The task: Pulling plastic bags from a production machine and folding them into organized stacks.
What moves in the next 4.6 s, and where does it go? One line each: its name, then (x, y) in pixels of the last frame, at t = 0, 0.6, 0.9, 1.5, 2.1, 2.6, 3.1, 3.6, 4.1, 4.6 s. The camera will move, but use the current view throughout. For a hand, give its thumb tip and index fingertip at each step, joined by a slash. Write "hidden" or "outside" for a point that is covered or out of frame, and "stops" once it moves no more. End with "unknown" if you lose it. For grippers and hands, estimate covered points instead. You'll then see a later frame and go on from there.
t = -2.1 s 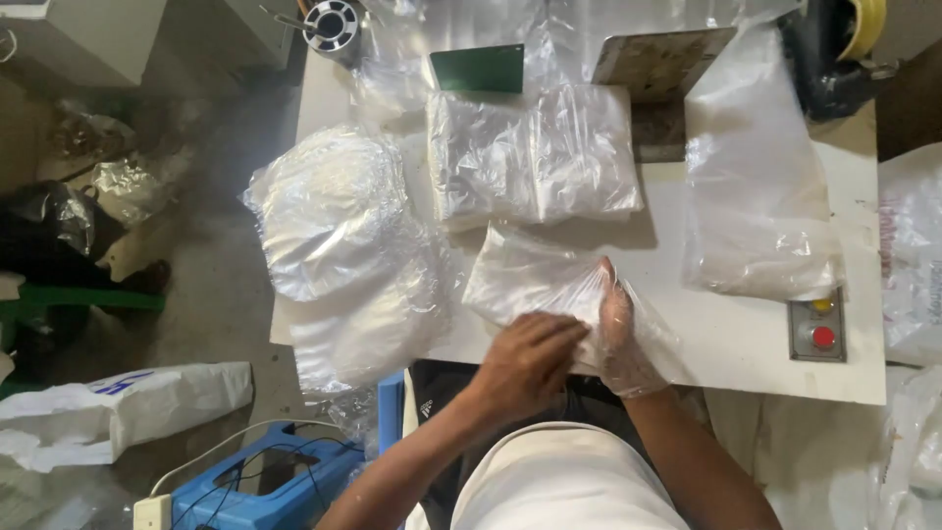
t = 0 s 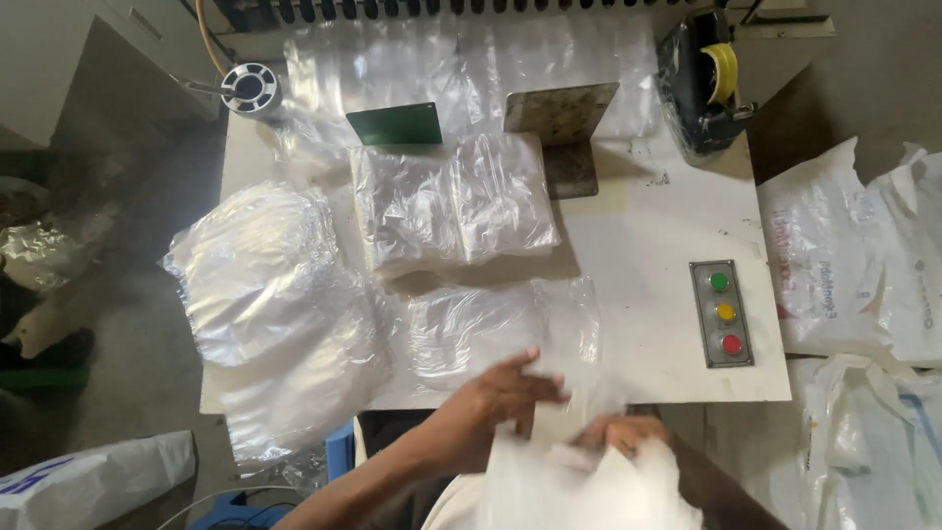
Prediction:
bundle of clear plastic bags: (474, 333) (474, 333) (474, 333) (474, 333) hidden hidden (475, 351) (490, 383) (705, 330) (545, 378)
bundle of clear plastic bags: (581, 486) (492, 520) (481, 516) (478, 364) (475, 343) (476, 347) (466, 339) (493, 369) (696, 325) (536, 373)
single clear plastic bag: (500, 333) (500, 333) (500, 333) (500, 333) (500, 333) (487, 361) (432, 368) (458, 394) (705, 343) hidden
single clear plastic bag: hidden hidden hidden hidden hidden hidden hidden (297, 368) (487, 353) (525, 333)
left hand: (540, 437)/(526, 436) (450, 457)/(437, 469) (487, 453)/(529, 464) (460, 376)/(451, 354) (470, 353)/(463, 310) (469, 346)/(428, 309) (465, 368)/(409, 327) (288, 359)/(286, 369) (467, 317)/(487, 328) (481, 339)/(467, 324)
right hand: (584, 460)/(528, 403) (519, 491)/(462, 484) (589, 529)/(486, 468) (516, 379)/(509, 349) (423, 389)/(418, 336) (530, 324)/(527, 316) (503, 354)/(510, 335) (510, 378)/(499, 352) (699, 343)/(735, 326) (574, 409)/(561, 361)

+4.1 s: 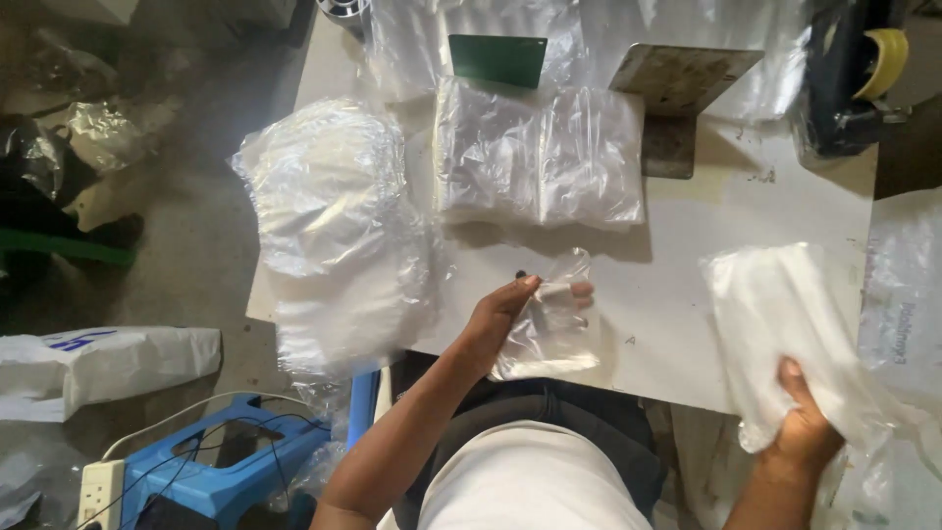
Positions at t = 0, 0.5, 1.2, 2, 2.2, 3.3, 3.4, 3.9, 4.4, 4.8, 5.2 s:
bundle of clear plastic bags: (787, 346) (604, 361) (592, 348) hidden hidden hidden hidden hidden hidden hidden hidden
bundle of clear plastic bags: (783, 339) (616, 351) (578, 332) (564, 268) (531, 285) (560, 351) (553, 351) (550, 375) (550, 387) (516, 281) (504, 270)
single clear plastic bag: (548, 321) (587, 308) (523, 318) (560, 252) (547, 298) (562, 336) (557, 337) (550, 375) (550, 387) (516, 281) (504, 270)
left hand: (535, 280)/(553, 295) (541, 305)/(523, 287) (518, 319)/(511, 293) (609, 408)/(622, 398) (657, 442)/(670, 431) (540, 349)/(531, 332) (543, 330)/(542, 315) (553, 326)/(539, 300) (546, 337)/(539, 328) (505, 307)/(502, 301) (518, 305)/(519, 291)
right hand: (773, 358)/(817, 349) (629, 396)/(624, 345) (577, 359)/(575, 333) (618, 322)/(602, 301) (589, 321)/(570, 313) (555, 346)/(556, 319) (564, 334)/(569, 307) (573, 315)/(584, 301) (566, 338)/(571, 346) (912, 109)/(902, 114) (900, 106)/(905, 111)

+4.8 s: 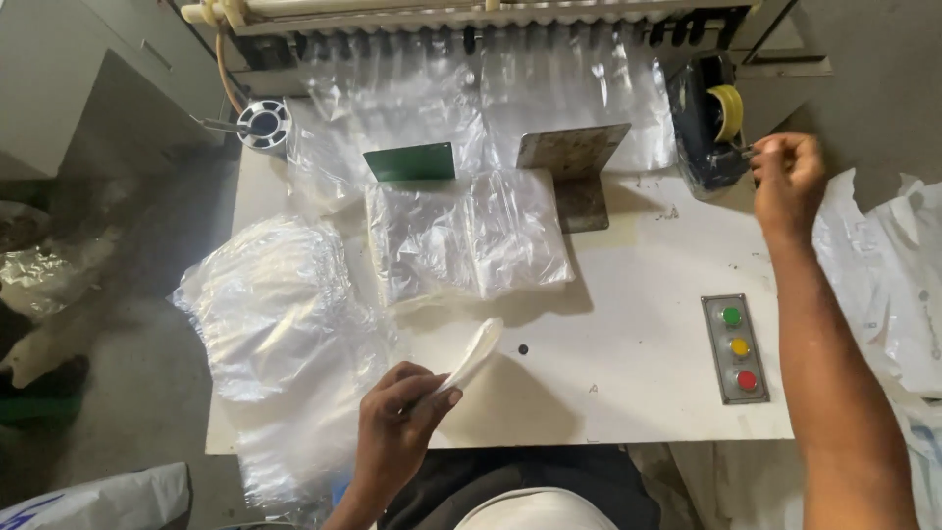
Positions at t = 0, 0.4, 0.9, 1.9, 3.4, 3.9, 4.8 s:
bundle of clear plastic bags: (468, 361) (455, 353) (468, 350) (428, 239) (417, 240) stops
single clear plastic bag: (468, 361) (455, 353) (468, 350) (428, 239) (417, 240) stops
strip of clear tape: (745, 150) (750, 144) (542, 349) hidden hidden hidden hidden
left hand: (459, 393)/(456, 387) (471, 387)/(470, 374) (515, 384)/(518, 379) (422, 280)/(376, 229) unknown
right hand: (759, 147)/(754, 151) (753, 142)/(759, 145) (555, 339)/(561, 347) (478, 243)/(479, 195) (623, 232)/(607, 239) (624, 238)/(609, 243) (646, 192)/(661, 194)

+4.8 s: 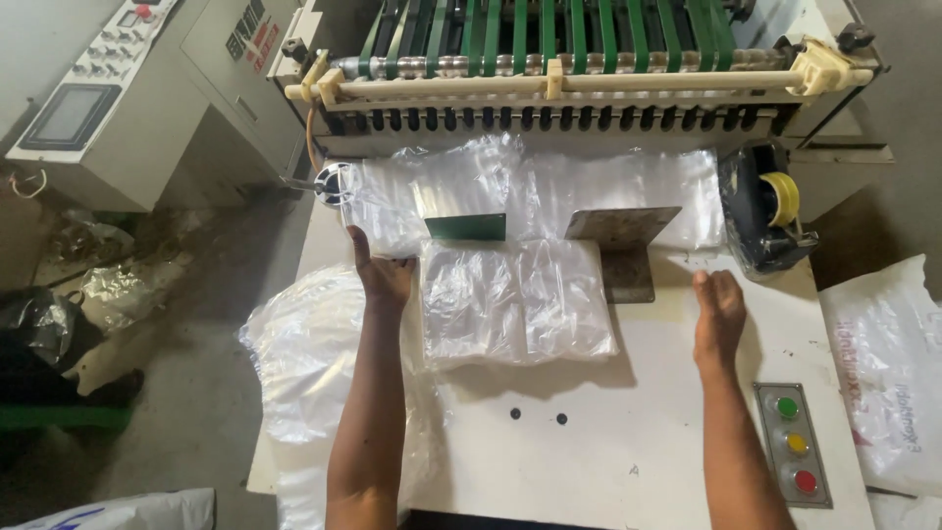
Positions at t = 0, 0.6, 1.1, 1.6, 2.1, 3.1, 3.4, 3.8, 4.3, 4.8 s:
bundle of clear plastic bags: (434, 188) (444, 178) (335, 284) (559, 362) (564, 439) (538, 467) (568, 472) (605, 469) (626, 496) (629, 471)
bundle of clear plastic bags: (626, 188) (644, 176) (709, 315) stops
single clear plastic bag: hidden hidden hidden hidden hidden hidden hidden (407, 454) (564, 459) (497, 468)
left hand: (345, 223)/(385, 227) (424, 197)/(412, 195) (343, 350)/(297, 316) (524, 434)/(512, 402) (513, 465)/(508, 468) (529, 460)/(525, 445) (359, 451)/(344, 462) (459, 452)/(469, 444) (469, 441)/(533, 441) (494, 451)/(506, 433)
right hand: (701, 266)/(715, 268) (675, 203)/(689, 199) (685, 454)/(687, 353) (594, 402)/(596, 386) (598, 506)/(626, 452) (554, 480)/(550, 451) (582, 470)/(577, 432) (628, 473)/(630, 445) (660, 525)/(641, 489) (663, 488)/(648, 453)

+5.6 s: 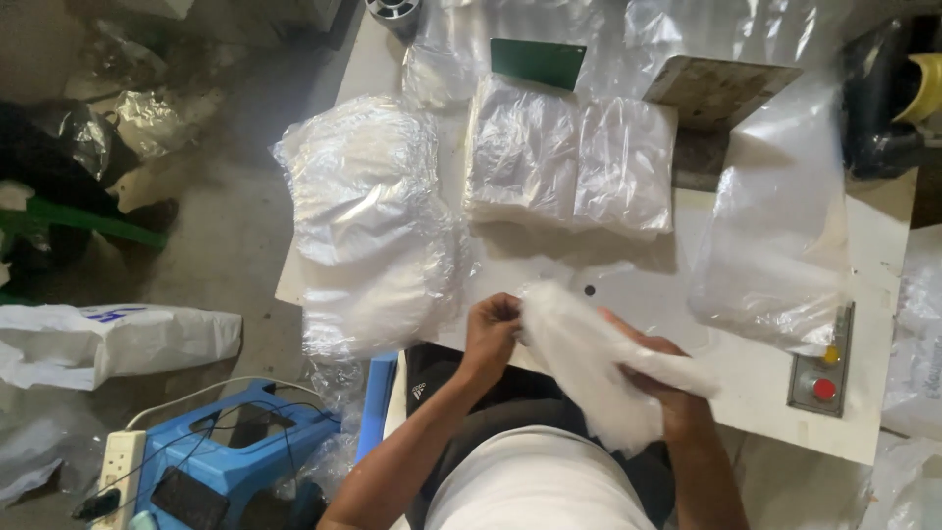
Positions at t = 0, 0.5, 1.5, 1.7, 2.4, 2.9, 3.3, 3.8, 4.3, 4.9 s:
bundle of clear plastic bags: (606, 365) (608, 346) (567, 280) (563, 306) (555, 295) (562, 297) stops
bundle of clear plastic bags: (776, 218) (776, 218) (776, 218) (776, 218) (776, 218) (776, 218) (798, 225) (586, 422) (561, 481) (587, 346)
single clear plastic bag: (523, 302) (590, 314) (594, 286) (583, 302) (587, 286) (609, 303) stops
left hand: (533, 313)/(525, 310) (539, 321)/(566, 288) (620, 388)/(638, 360) (568, 314)/(567, 265) (536, 302)/(530, 258) (519, 336)/(502, 296) (600, 346)/(560, 275) (539, 425)/(559, 442) (557, 420)/(573, 388) (542, 342)/(542, 324)
right hand: (605, 359)/(605, 333) (618, 354)/(593, 328) (633, 273)/(607, 350) (612, 311)/(602, 286) (527, 326)/(551, 263) (878, 199)/(876, 206) (812, 296)/(810, 250) (695, 467)/(691, 373) (625, 473)/(522, 433) (610, 367)/(613, 333)

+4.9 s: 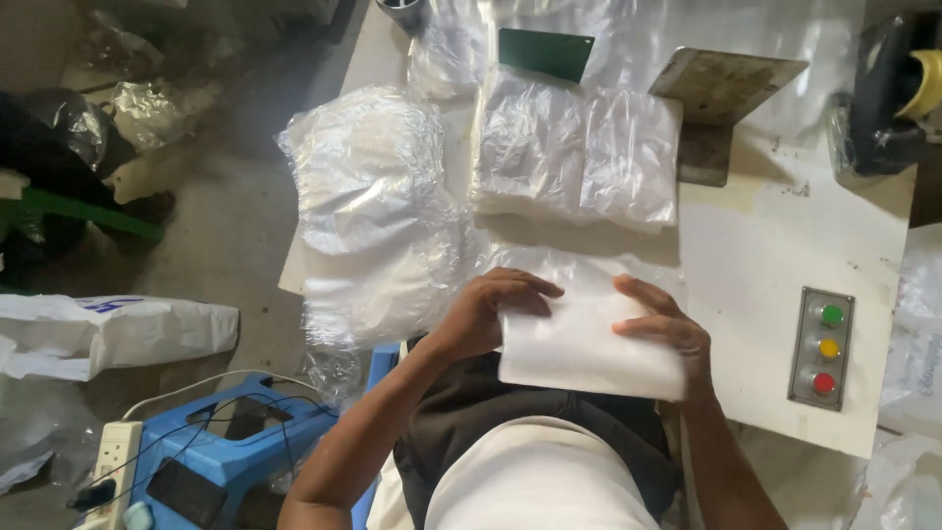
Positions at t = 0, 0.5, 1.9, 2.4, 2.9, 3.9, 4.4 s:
bundle of clear plastic bags: (552, 265) hidden (578, 343) (824, 357) (647, 357) (605, 319) (595, 309)
bundle of clear plastic bags: (592, 331) (578, 291) (599, 321) (835, 344) (648, 347) (613, 307) (602, 302)
single clear plastic bag: (589, 265) (589, 265) (584, 339) (841, 367) hidden hidden hidden
single clear plastic bag: hidden hidden (377, 257) (600, 303) (584, 293) (554, 271) (566, 277)
left hand: (546, 329)/(546, 311) (556, 296)/(557, 252) (378, 254)/(375, 260) (565, 270)/(583, 284) (507, 279)/(510, 288) (549, 316)/(568, 303) (621, 369)/(623, 363)
right hand: (613, 353)/(616, 320) (496, 309)/(496, 262) (621, 362)/(632, 327) (816, 377)/(862, 362) (668, 388)/(660, 340) (607, 332)/(606, 305) (639, 329)/(647, 328)

